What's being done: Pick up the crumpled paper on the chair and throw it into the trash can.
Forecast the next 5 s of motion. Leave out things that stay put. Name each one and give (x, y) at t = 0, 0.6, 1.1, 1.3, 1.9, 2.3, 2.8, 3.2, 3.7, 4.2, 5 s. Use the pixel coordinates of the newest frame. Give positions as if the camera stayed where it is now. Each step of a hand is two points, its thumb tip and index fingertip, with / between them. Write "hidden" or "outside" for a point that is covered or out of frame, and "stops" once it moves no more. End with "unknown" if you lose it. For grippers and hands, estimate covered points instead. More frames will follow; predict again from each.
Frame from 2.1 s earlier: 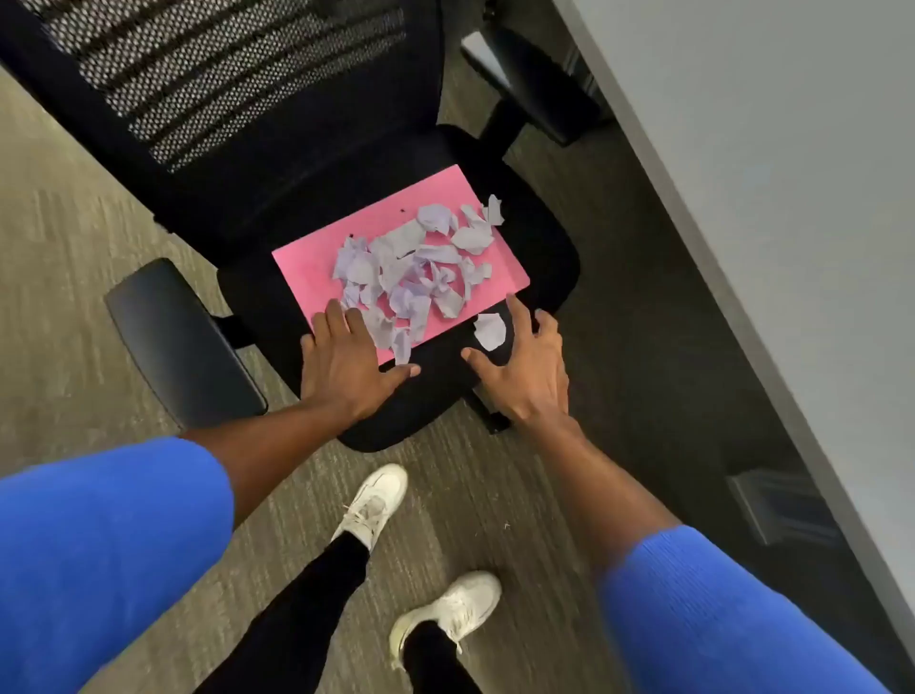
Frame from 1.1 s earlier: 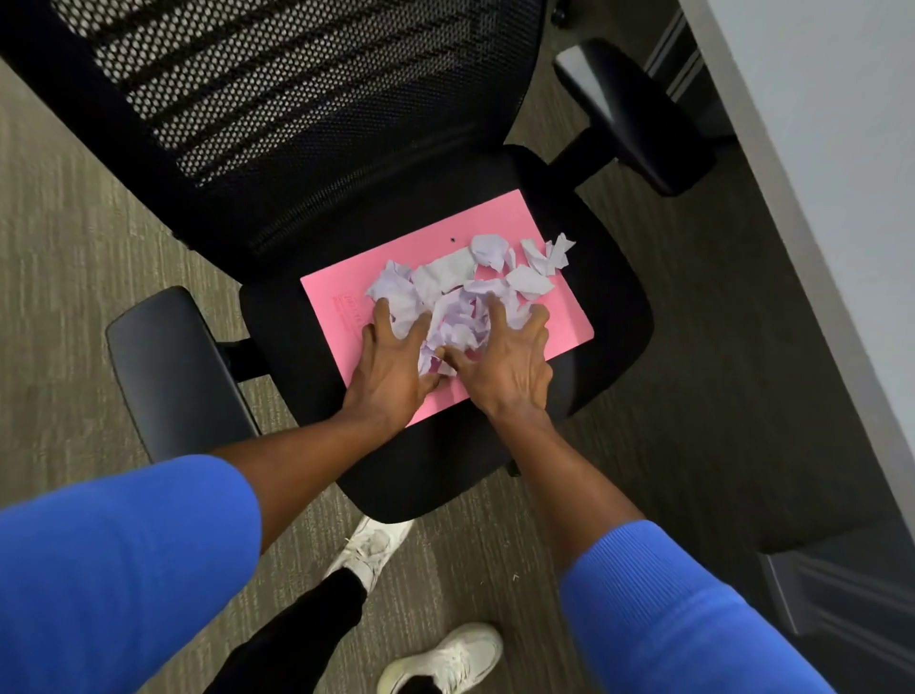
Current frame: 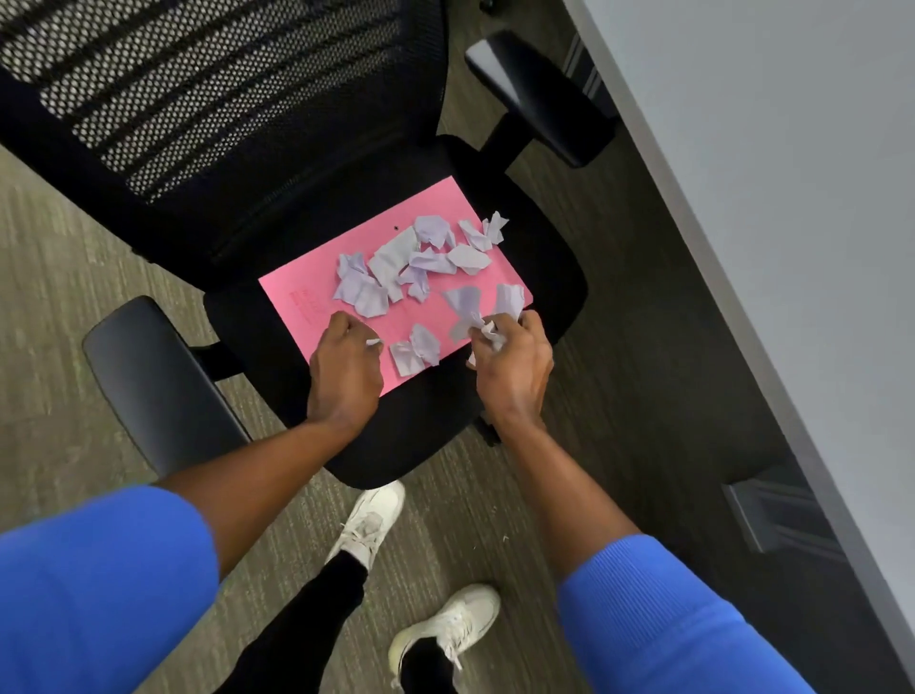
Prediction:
handful of crumpled paper: (372, 342) (545, 470) (645, 591) (666, 599) (664, 608) hidden hidden hidden hidden hidden hidden
handful of crumpled paper: (486, 316) (613, 505) (688, 641) (698, 642) (672, 595) hidden hidden hidden hidden hidden hidden
handful of crumpled paper: (360, 286) (360, 286) (360, 286) (360, 286) (360, 286) (360, 286) (360, 286) (360, 286) (360, 280) (377, 298) (347, 302)
handful of crumpled paper: (433, 236) (433, 236) (433, 236) (433, 236) (433, 236) (433, 236) (433, 236) (433, 236) (433, 239) (410, 251) (428, 268)
left hand: (370, 343)/(369, 341) (541, 472)/(538, 469) (645, 589)/(643, 578) (665, 603)/(660, 594) (668, 624)/(657, 607) (651, 608)/(638, 597) (565, 501)/(559, 508) (477, 372)/(425, 329) (421, 337)/(353, 252) (381, 317)/(374, 289) (333, 312)/(343, 287)
right hand: (476, 331)/(485, 325) (604, 516)/(605, 513) (677, 647)/(690, 646) (683, 650)/(693, 652) (691, 632)/(697, 628) (682, 609)/(690, 604) (607, 490)/(623, 469) (512, 378)/(536, 347) (414, 294)/(422, 227) (397, 298)/(383, 263) (416, 265)/(413, 257)

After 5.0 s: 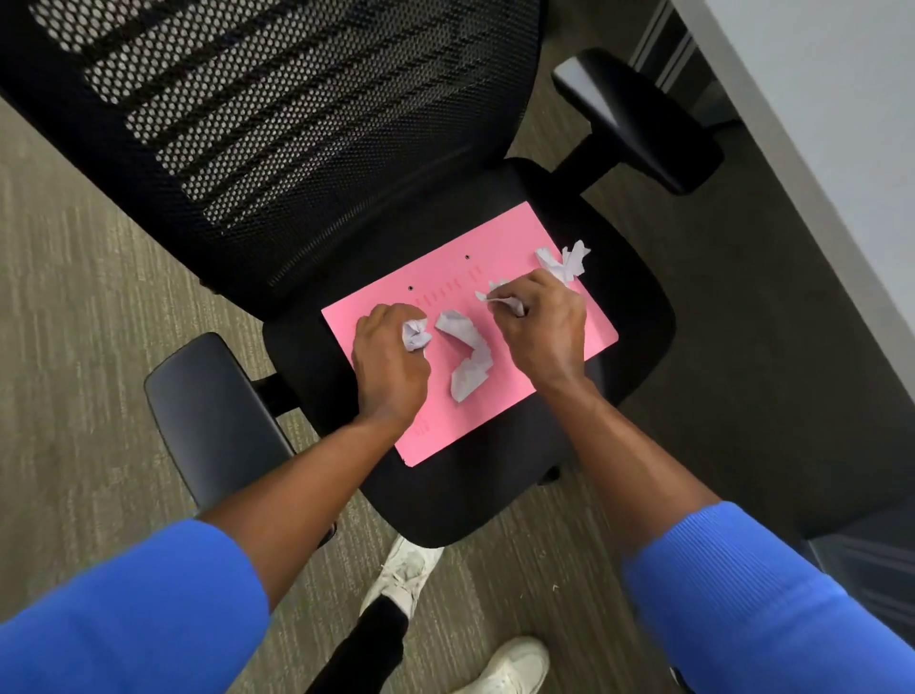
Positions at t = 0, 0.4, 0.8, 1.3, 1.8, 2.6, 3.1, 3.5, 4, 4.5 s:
handful of crumpled paper: (415, 335) (517, 385) (654, 526) (773, 693) outside hidden hidden hidden hidden hidden
handful of crumpled paper: (505, 301) (605, 373) (723, 575) outside outside hidden hidden hidden hidden hidden
handful of crumpled paper: (465, 353) (465, 353) (465, 353) (465, 353) (465, 353) (465, 353) (465, 353) (466, 344) (475, 351) (484, 366)
handful of crumpled paper: (563, 265) (563, 265) (563, 265) (563, 265) (563, 265) (563, 265) (563, 265) (563, 265) (549, 289) (547, 326)
left hand: (407, 349)/(418, 323) (526, 394)/(534, 374) (654, 552)/(684, 528) outside outside (735, 676)/(729, 661) (583, 484)/(565, 455) (503, 396)/(457, 310) (468, 371)/(480, 337) (468, 370)/(477, 355)
right hand: (502, 301)/(498, 291) (599, 378)/(601, 372) (729, 590)/(739, 580) outside outside outside/(805, 677) (692, 501)/(724, 471) (552, 382)/(615, 297) (526, 339)/(527, 262) (549, 328)/(546, 317)

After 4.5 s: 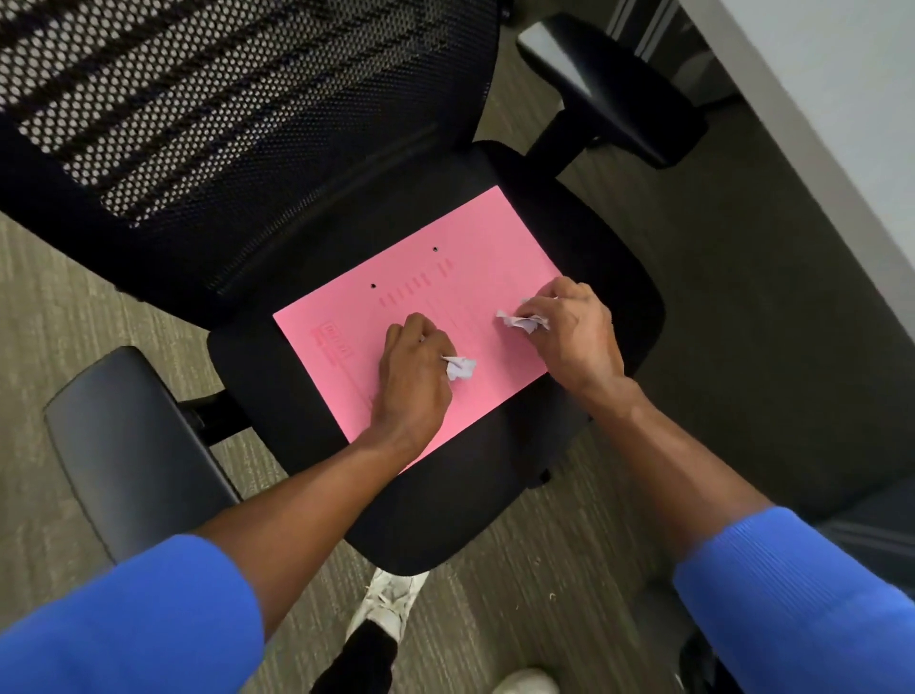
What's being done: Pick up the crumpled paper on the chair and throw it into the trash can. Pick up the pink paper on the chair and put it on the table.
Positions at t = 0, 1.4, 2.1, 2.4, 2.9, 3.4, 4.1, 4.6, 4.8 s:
pink paper folder: (433, 323) (433, 323) (433, 323) (433, 323) (433, 323) (433, 323) (431, 333) (447, 356) (457, 377)
handful of crumpled paper: (457, 368) (746, 667) outside (776, 693) hidden hidden hidden hidden hidden
handful of crumpled paper: (525, 321) outside outside outside hidden hidden hidden hidden hidden
left hand: (439, 373)/(448, 357) (741, 664)/(740, 654) outside/(779, 687) outside (750, 682)/(738, 677) (667, 546)/(665, 549) (427, 293)/(421, 283) (389, 310)/(368, 284) (388, 338)/(385, 318)
right hand: (526, 322)/(522, 311) outside outside outside outside (698, 595)/(708, 574) (491, 443)/(515, 422) (477, 428)/(513, 418) (507, 457)/(536, 439)

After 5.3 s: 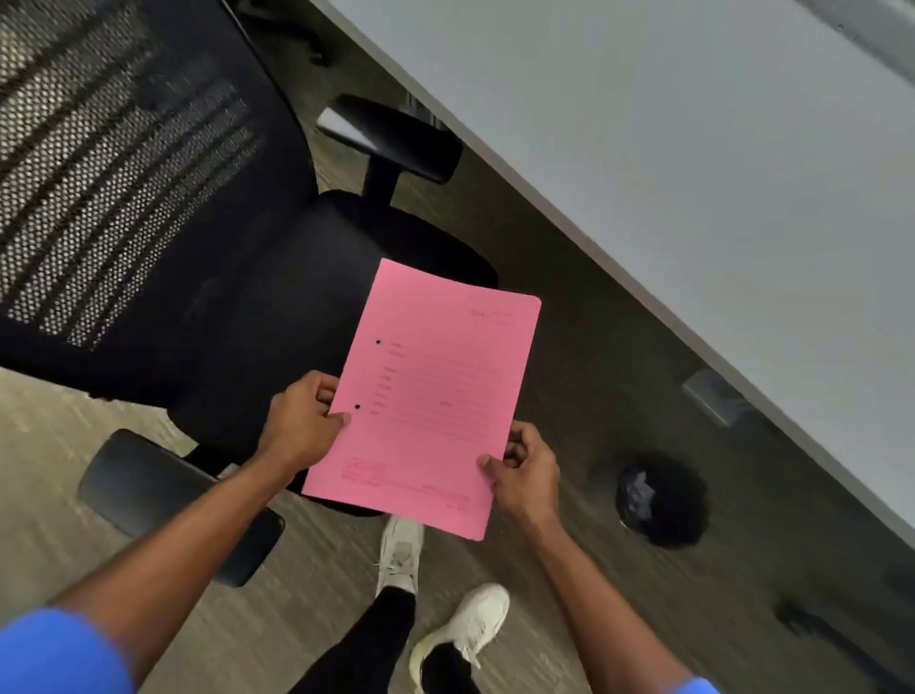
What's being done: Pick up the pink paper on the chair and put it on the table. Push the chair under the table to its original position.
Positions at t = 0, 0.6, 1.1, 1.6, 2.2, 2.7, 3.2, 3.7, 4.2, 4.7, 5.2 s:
pink paper folder: (427, 396) (539, 450) (676, 462) (686, 363) (650, 203) (665, 134) (700, 62) outside outside outside outside
left hand: (347, 416)/(340, 392) (437, 466)/(438, 428) (577, 482)/(578, 425) (587, 354)/(588, 297) (550, 166)/(562, 127) (571, 100)/(583, 70) (618, 29)/(632, 9) outside outside outside outside
right hand: (487, 460)/(497, 432) (629, 563)/(653, 522) (813, 614)/(851, 561) (808, 480)/(838, 437) (740, 263)/(771, 239) (750, 184)/(770, 159) (766, 113)/(777, 79) (756, 42)/(774, 20) outside outside (744, 18)/(757, 2)

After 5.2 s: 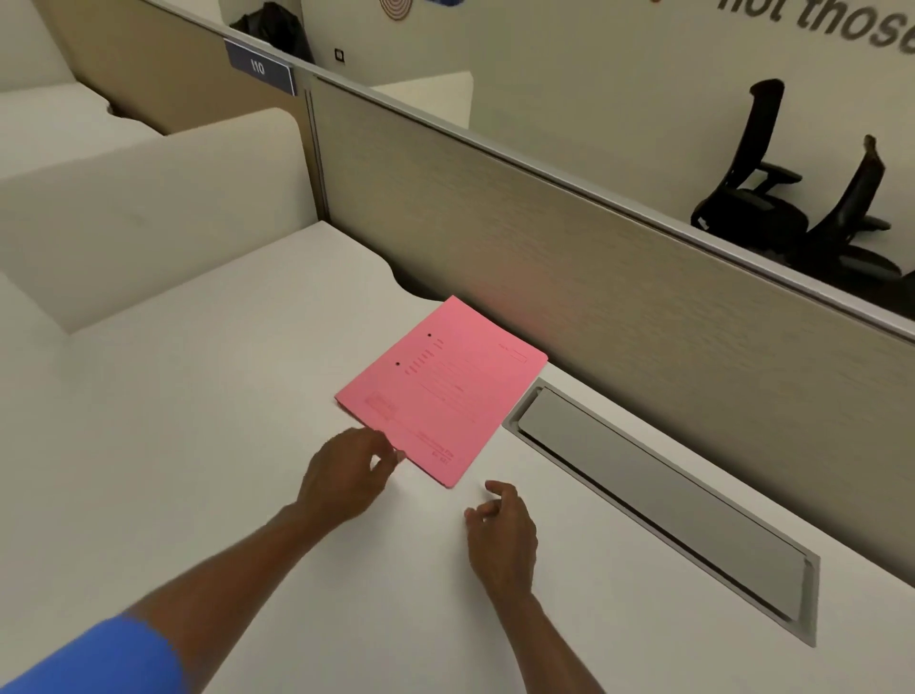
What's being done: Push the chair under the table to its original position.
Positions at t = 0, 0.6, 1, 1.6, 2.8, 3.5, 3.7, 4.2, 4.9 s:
left hand: (400, 451)/(384, 467) outside outside outside unknown
right hand: (473, 511)/(486, 485) outside outside outside unknown

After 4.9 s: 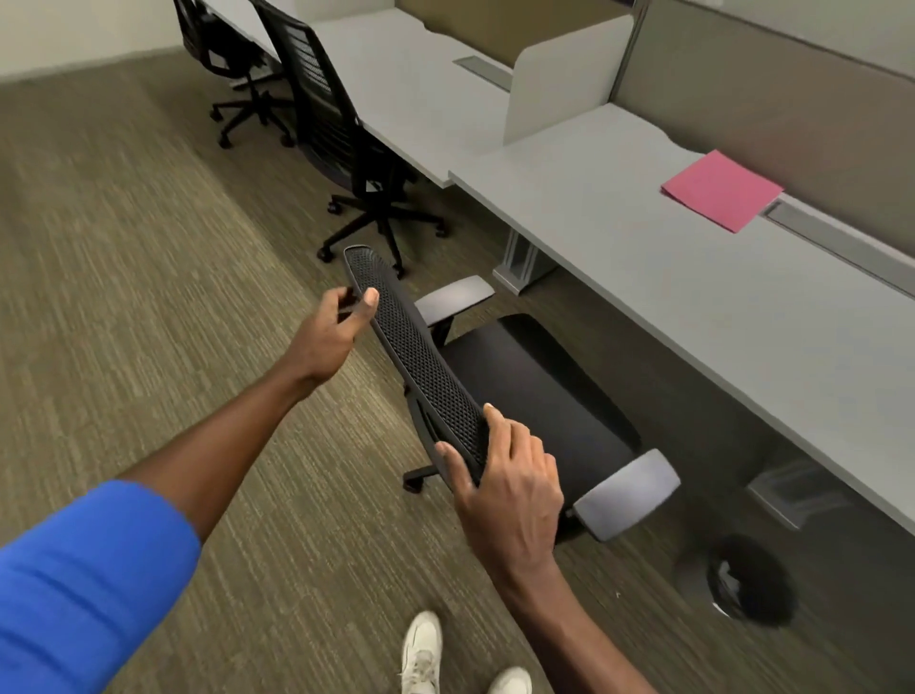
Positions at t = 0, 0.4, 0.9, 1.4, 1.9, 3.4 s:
black mesh office chair: (479, 401) (488, 400) (514, 391) (565, 387) (601, 379) (642, 374)
left hand: (373, 290)/(366, 298) (425, 309)/(370, 248) (464, 295)/(440, 270) (531, 282)/(516, 274) (603, 251)/(588, 250) (651, 235)/(630, 241)
right hand: (446, 440)/(491, 412) (497, 456)/(532, 429) (542, 439)/(572, 410) (634, 411)/(663, 380) (707, 370)/(734, 347) (784, 333)/(803, 351)

